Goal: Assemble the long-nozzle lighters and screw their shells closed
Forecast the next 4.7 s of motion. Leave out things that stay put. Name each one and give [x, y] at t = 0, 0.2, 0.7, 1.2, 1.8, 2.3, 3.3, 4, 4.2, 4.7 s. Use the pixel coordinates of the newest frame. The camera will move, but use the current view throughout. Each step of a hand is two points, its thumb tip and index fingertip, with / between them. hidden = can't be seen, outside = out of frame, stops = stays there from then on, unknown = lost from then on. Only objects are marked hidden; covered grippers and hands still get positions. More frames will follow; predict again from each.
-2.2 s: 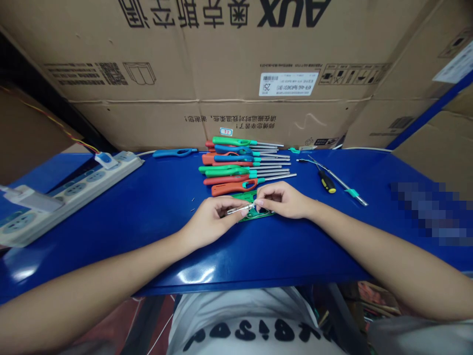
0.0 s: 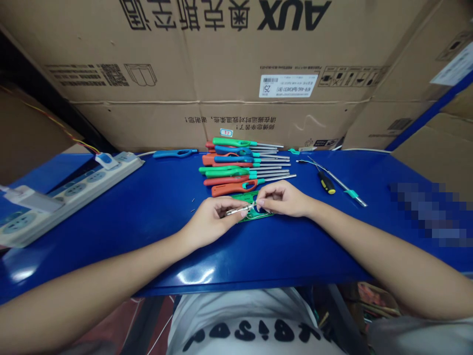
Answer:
left hand: [251, 213]/[253, 208] [251, 213]/[253, 208] [251, 213]/[254, 209] [251, 213]/[253, 208] [252, 211]/[251, 205] [248, 210]/[249, 204] [241, 222]/[241, 219] [239, 220]/[242, 222] [239, 220]/[242, 221] [237, 213]/[239, 209]
right hand: [256, 205]/[260, 210] [256, 206]/[260, 210] [254, 208]/[259, 210] [254, 206]/[259, 208] [253, 199]/[258, 202] [254, 192]/[256, 201] [258, 182]/[259, 192] [249, 214]/[247, 208] [248, 213]/[248, 208] [266, 195]/[259, 197]

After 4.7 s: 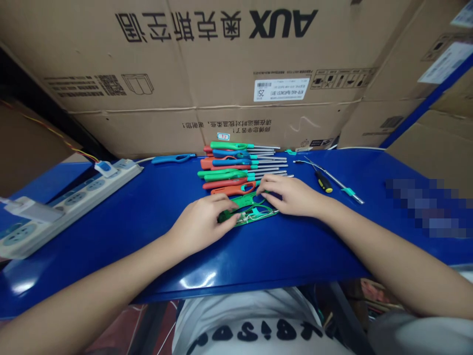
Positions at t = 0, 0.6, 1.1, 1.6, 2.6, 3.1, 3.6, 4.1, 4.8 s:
green lighter shell cover: [244, 200] [244, 193] [241, 197] [237, 195] [241, 205] [244, 208] [244, 208] [247, 215] [248, 215]
left hand: [237, 215]/[238, 211] [238, 207]/[241, 191] [238, 208]/[240, 194] [235, 203]/[232, 194] [239, 213]/[237, 203] [242, 215]/[240, 206] [242, 217]/[242, 208] [241, 224]/[240, 216] [239, 226]/[241, 218]
right hand: [265, 196]/[258, 199] [263, 186]/[264, 187] [256, 186]/[259, 187] [266, 195]/[268, 186] [262, 215]/[262, 210] [264, 207]/[266, 204] [264, 209]/[268, 207] [267, 217]/[269, 213] [270, 221]/[275, 213]

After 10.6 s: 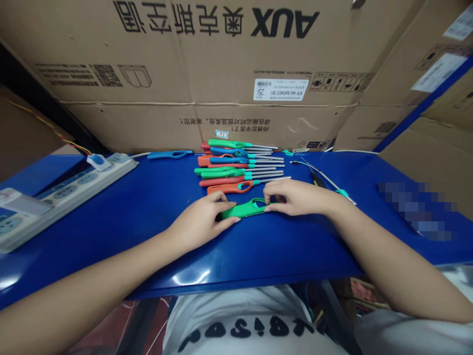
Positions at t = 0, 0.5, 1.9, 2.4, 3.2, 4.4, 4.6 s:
left hand: [238, 218]/[240, 206] [237, 216]/[238, 208] [229, 214]/[230, 206] [236, 211]/[231, 207] [234, 213]/[235, 206] [238, 215]/[236, 210] [239, 214]/[236, 210]
right hand: [267, 209]/[271, 208] [267, 209]/[268, 208] [263, 205]/[261, 201] [262, 199]/[265, 198] [254, 211]/[258, 205] [255, 208]/[255, 205] [255, 206]/[257, 206]

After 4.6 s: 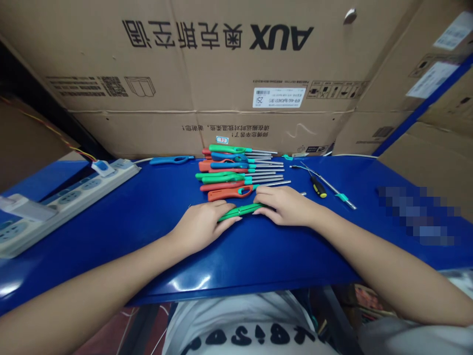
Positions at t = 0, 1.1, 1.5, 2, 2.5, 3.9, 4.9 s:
green lighter shell cover: [242, 208] [241, 203] [242, 204] [243, 208] [243, 207] [249, 199] [249, 199]
left hand: [239, 219]/[236, 215] [237, 214]/[234, 209] [238, 216]/[238, 205] [238, 218]/[240, 208] [239, 222]/[237, 212] [235, 222]/[246, 219] [236, 223]/[240, 214]
right hand: [255, 210]/[257, 210] [259, 205]/[260, 201] [257, 208]/[260, 205] [260, 213]/[259, 209] [261, 202]/[260, 201] [256, 214]/[256, 217] [270, 214]/[270, 212]

